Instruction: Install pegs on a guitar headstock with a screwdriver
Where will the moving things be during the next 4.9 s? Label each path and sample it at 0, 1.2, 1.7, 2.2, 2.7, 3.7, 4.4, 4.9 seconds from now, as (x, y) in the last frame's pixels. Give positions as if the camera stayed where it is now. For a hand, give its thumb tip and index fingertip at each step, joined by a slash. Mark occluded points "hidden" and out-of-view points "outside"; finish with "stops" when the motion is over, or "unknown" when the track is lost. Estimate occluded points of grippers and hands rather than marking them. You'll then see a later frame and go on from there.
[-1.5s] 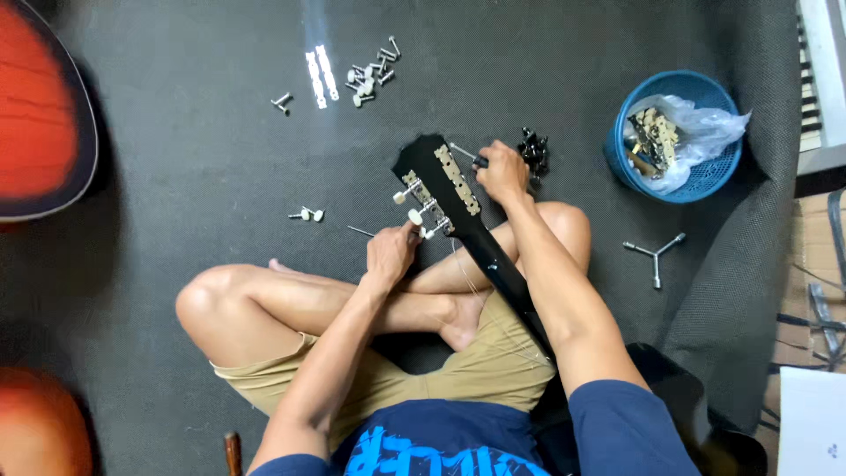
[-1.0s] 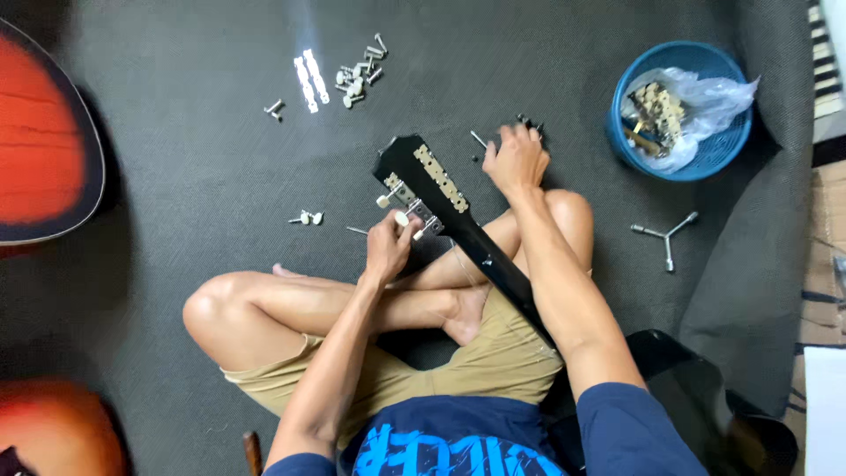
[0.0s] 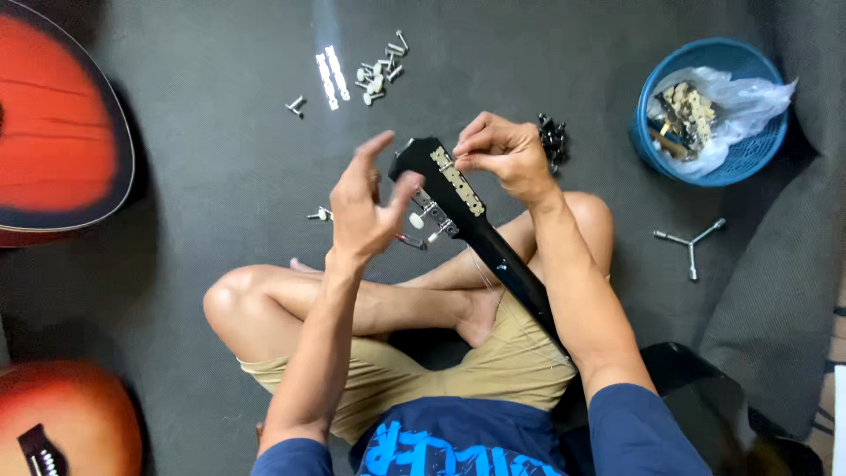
left hand: (418, 181)/(385, 138) (409, 244)/(415, 225) (405, 231)/(406, 221) (417, 185)/(415, 174) (399, 206)/(404, 183) (433, 156)/(434, 140) (427, 160)/(434, 151) (424, 151)/(432, 152)
right hand: (453, 164)/(456, 154) (451, 148)/(452, 142) stops

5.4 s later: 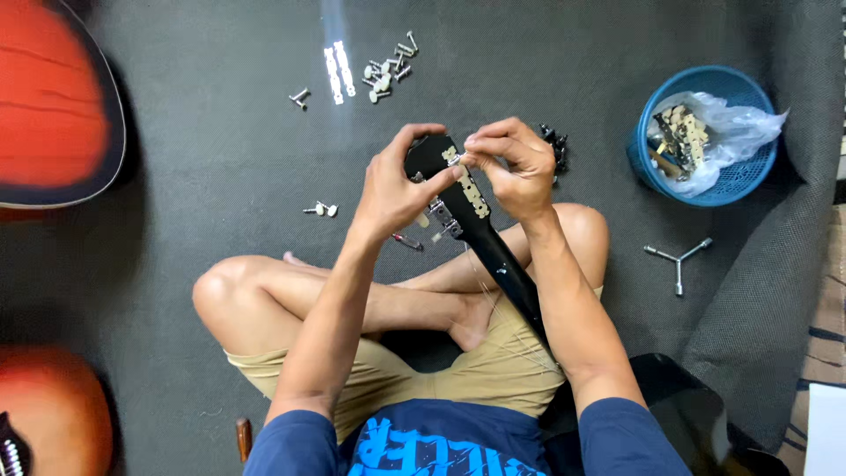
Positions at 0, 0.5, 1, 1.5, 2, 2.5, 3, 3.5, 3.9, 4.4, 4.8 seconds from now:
black acoustic guitar: (510, 278) (519, 279) (506, 293) (505, 290) (513, 287) (519, 278) (495, 284) (488, 285) (499, 289) (505, 289) (496, 295)
right hand: (464, 149)/(467, 146) (498, 163)/(496, 156) (499, 171)/(499, 166) (498, 182)/(497, 169) (491, 173)/(492, 167) (484, 164)/(492, 158) (451, 167)/(454, 174) (455, 171)/(460, 171) (503, 154)/(495, 149) (494, 177)/(494, 177) (498, 168)/(498, 164)

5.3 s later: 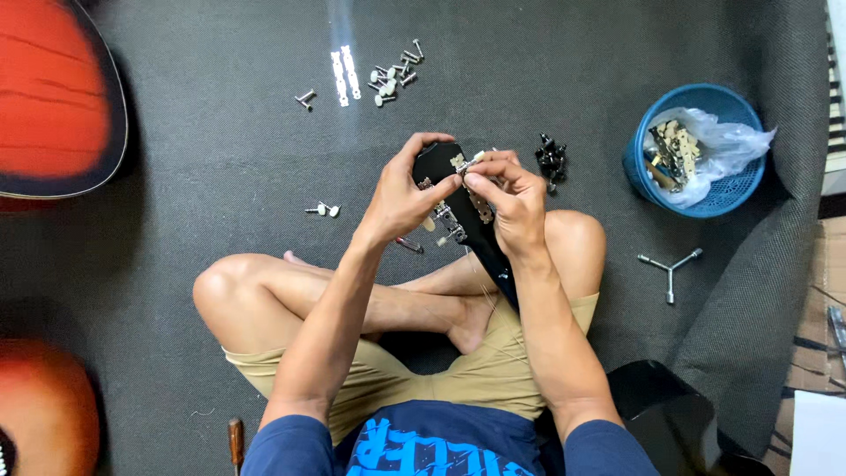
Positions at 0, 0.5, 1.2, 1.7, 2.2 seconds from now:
right hand: (468, 177)/(471, 168) (465, 171)/(482, 161) (491, 155)/(499, 138) (526, 173)/(526, 169) (494, 219)/(491, 207)

